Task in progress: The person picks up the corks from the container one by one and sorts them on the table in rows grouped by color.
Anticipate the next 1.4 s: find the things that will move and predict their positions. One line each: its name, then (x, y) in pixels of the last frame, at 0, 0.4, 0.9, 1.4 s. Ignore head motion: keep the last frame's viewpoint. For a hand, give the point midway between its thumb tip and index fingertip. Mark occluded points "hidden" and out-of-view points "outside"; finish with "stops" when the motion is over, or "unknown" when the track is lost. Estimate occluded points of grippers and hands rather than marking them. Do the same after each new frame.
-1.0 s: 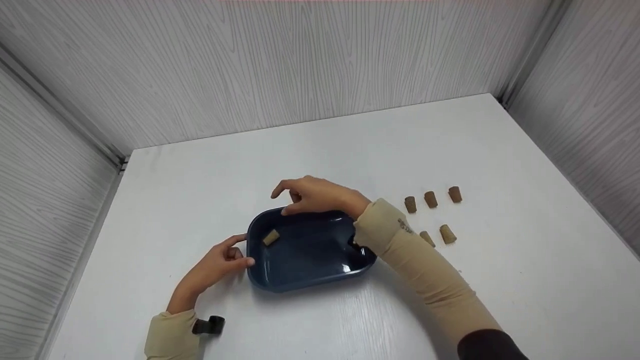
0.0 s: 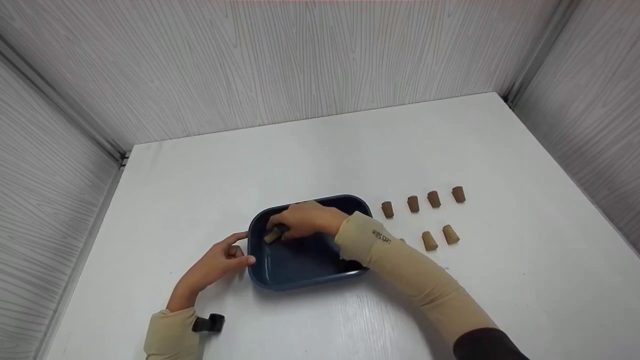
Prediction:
light tan cork: (273, 236) (273, 236) (275, 247) (274, 249)

